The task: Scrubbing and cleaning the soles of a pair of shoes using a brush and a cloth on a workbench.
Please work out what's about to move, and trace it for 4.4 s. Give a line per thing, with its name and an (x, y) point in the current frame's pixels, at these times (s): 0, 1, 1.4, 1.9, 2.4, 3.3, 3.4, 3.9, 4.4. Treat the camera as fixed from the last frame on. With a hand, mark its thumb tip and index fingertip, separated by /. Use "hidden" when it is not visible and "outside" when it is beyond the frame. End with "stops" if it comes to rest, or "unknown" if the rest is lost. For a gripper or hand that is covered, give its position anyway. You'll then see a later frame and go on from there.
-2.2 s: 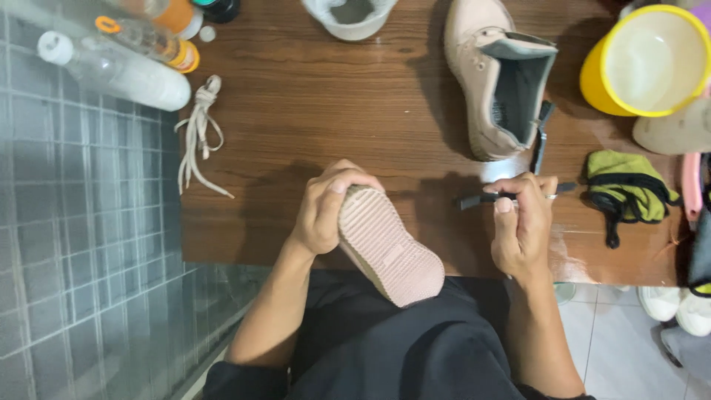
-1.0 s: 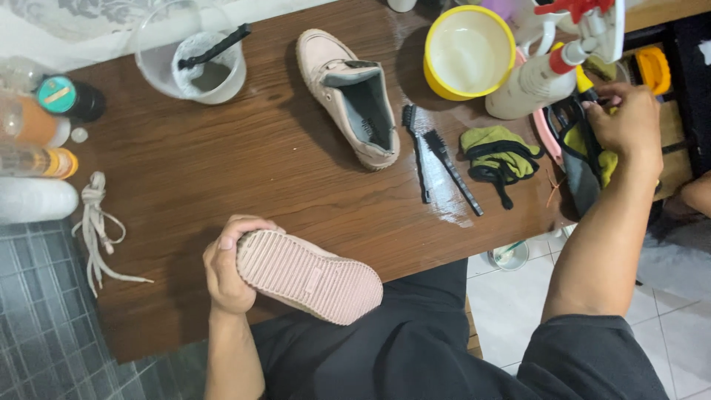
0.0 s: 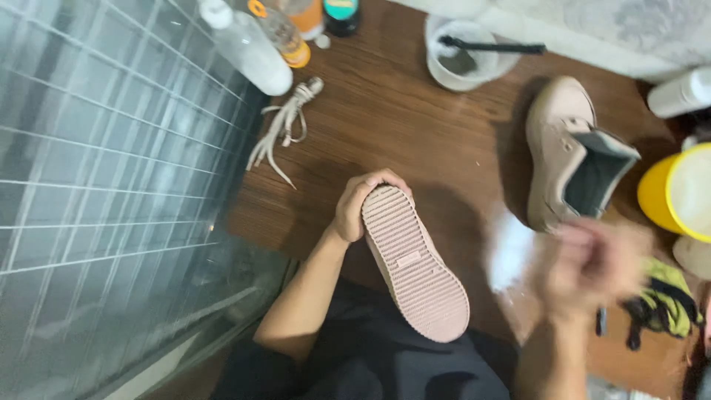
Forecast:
pink shoe with ribbed sole: (412, 262) (383, 240) (381, 237) (386, 242) (389, 246) (472, 246) (478, 251) (482, 253) (484, 252)
small black-handled screwdriver: hidden hidden hidden hidden (403, 92) (531, 242) (522, 249) (518, 253) (527, 278)
small clear bottle with orange cap: (274, 28) outside outside outside hidden hidden hidden hidden hidden
left hand: (372, 181)/(403, 195) (345, 159)/(378, 172) (344, 160)/(377, 171) (350, 160)/(381, 170) (349, 166)/(380, 177) (421, 205)/(452, 204) (431, 216)/(459, 212) (437, 224)/(463, 218) (438, 220)/(466, 216)
right hand: (589, 243)/(582, 237) outside outside (275, 25)/(270, 16) (433, 54)/(430, 60) (514, 238)/(500, 228) (503, 242)/(493, 234) (491, 237)/(493, 236) (504, 252)/(504, 252)

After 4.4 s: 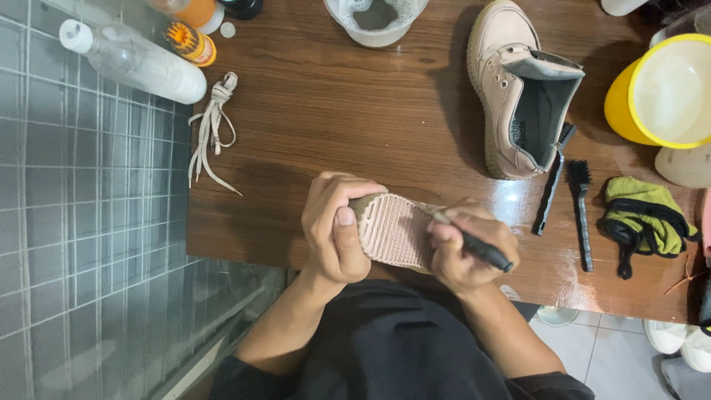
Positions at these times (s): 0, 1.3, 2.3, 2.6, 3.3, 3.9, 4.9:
pink shoe with ribbed sole: (405, 233) (404, 236) (383, 222) (384, 225) (390, 217) (374, 210) (384, 216)
small black-handled screwdriver: (475, 243) (445, 259) (405, 237) (401, 241) (500, 226) (509, 229) (460, 246)
left hand: (342, 213)/(386, 196) (338, 238)/(380, 209) (301, 205)/(346, 188) (305, 214)/(347, 194) (299, 187)/(346, 175) (282, 166)/(327, 162) (294, 184)/(338, 174)
right hand: (446, 220)/(450, 219) (418, 239)/(423, 237) (382, 227)/(392, 228) (381, 225)/(387, 230) (482, 209)/(495, 211) (490, 218)/(492, 217) (444, 223)/(447, 226)

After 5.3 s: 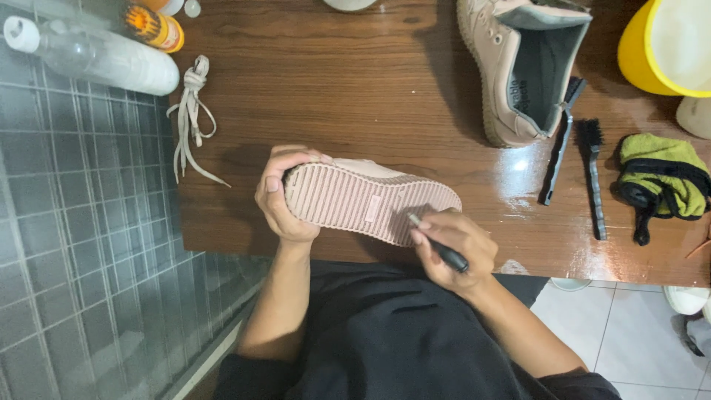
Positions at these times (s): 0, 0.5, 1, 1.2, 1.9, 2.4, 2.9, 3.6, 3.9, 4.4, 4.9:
pink shoe with ribbed sole: (372, 202) (370, 203) (370, 202) (372, 204) (371, 203) (371, 204) (371, 204) (372, 205) (362, 205) (345, 207) (341, 209)
small black-handled screwdriver: (439, 244) (421, 238) (419, 235) (425, 237) (421, 237) (423, 235) (422, 233) (429, 237) (447, 214) (401, 59) (399, 38)
left hand: (271, 181)/(318, 162) (268, 182)/(317, 164) (269, 183)/(316, 165) (269, 183)/(317, 165) (269, 182)/(317, 164) (269, 184)/(316, 166) (269, 184)/(316, 166) (268, 184)/(317, 167) (265, 184)/(313, 168) (244, 186)/(295, 169) (245, 191)/(296, 172)
right hand: (416, 229)/(421, 227) (396, 227)/(400, 225) (397, 223)/(398, 223) (403, 226)/(404, 224) (397, 224)/(399, 224) (398, 222)/(401, 223) (398, 221)/(400, 222) (403, 224)/(405, 223) (420, 211)/(429, 201) (377, 61)/(369, 30) (378, 82)/(371, 44)

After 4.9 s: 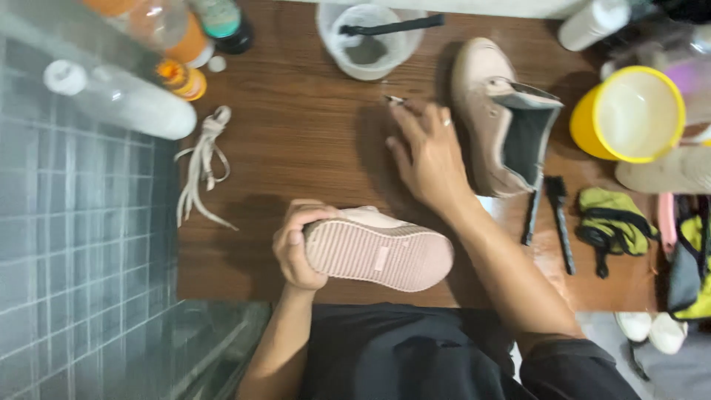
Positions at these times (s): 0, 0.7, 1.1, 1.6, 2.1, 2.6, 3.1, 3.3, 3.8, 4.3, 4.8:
pink shoe with ribbed sole: (378, 251) (404, 249) (410, 254) (401, 279) (406, 290) (414, 294) (427, 294) (434, 296) (438, 300) (426, 296) (413, 287)
black cleaning brush: (532, 213) (532, 213) (606, 206) (505, 223) (439, 261) (446, 269) (448, 260) (460, 248) (488, 227) (476, 223) (460, 242)
small black-handled screwdriver: (407, 104) (420, 72) stops
left hand: (290, 235)/(332, 217) (326, 218)/(356, 209) (340, 217)/(366, 207) (365, 228)/(384, 228) (370, 241)/(397, 238) (383, 252)/(411, 246) (390, 250)/(417, 245) (397, 255)/(422, 249) (410, 263)/(419, 251) (393, 255)/(408, 249) (376, 241)/(395, 240)
right hand: (396, 140)/(394, 110) (552, 206)/(566, 200) (596, 207)/(595, 202) (471, 224)/(475, 230) (416, 264)/(420, 262) (422, 282)/(422, 277) (430, 271)/(431, 264) (434, 283)/(436, 272) (450, 255)/(448, 251) (437, 258)/(432, 255) (429, 267)/(432, 271)

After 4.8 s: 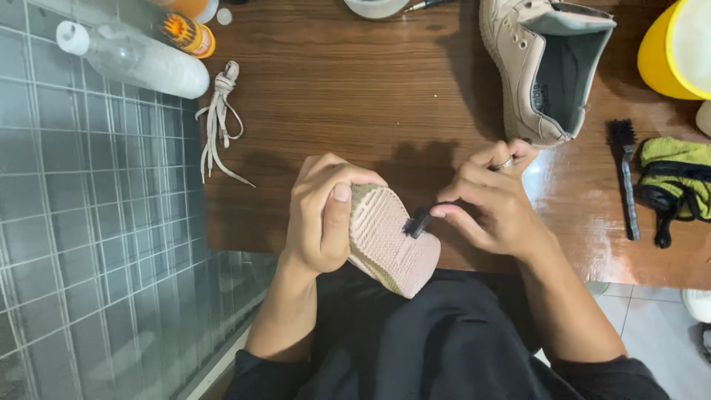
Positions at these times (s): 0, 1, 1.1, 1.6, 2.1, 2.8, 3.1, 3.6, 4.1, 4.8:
pink shoe with ribbed sole: (390, 239) (388, 240) (385, 240) (337, 208) (383, 166) (405, 200) (405, 213) (402, 211) (375, 223) (388, 231)
black cleaning brush: (458, 194) (456, 207) (440, 229) (496, 195) (495, 159) (477, 153) (478, 165) (484, 165) (487, 169) (453, 202)
left hand: (343, 188)/(379, 190) (332, 179)/(377, 183) (331, 176)/(375, 181) (210, 205)/(258, 179) (252, 244)/(288, 191) (337, 183)/(381, 117) (344, 181)/(421, 152) (337, 188)/(386, 149) (311, 198)/(366, 173) (342, 203)/(389, 184)
right hand: (424, 222)/(431, 227) (425, 236)/(432, 234) (421, 242)/(429, 240) (506, 200)/(478, 185) (478, 149)/(476, 118) (425, 164)/(431, 123) (426, 190)/(439, 156) (494, 169)/(451, 166) (453, 181)/(456, 178) (430, 216)/(439, 210)

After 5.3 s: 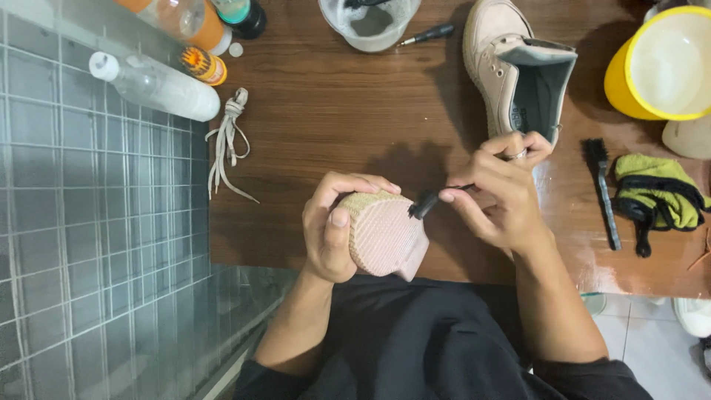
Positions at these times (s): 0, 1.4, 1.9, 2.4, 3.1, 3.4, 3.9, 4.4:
pink shoe with ribbed sole: (384, 233) (392, 238) (393, 241) (390, 250) (393, 248) (393, 255) (397, 255) (399, 269)
black cleaning brush: (469, 184) (461, 208) (445, 240) (443, 251) (458, 246) (460, 242) (438, 250) (464, 220)
left hand: (335, 213)/(377, 196) (345, 204)/(384, 192) (347, 204)/(389, 194) (342, 204)/(385, 194) (340, 204)/(383, 193) (342, 204)/(386, 193) (348, 214)/(393, 201) (348, 232)/(397, 212)
right hand: (431, 208)/(443, 206) (433, 229)/(439, 230) (424, 256)/(426, 253) (427, 256)/(435, 253) (435, 259)/(440, 257) (436, 253)/(442, 253) (415, 257)/(427, 251) (435, 238)/(444, 231)

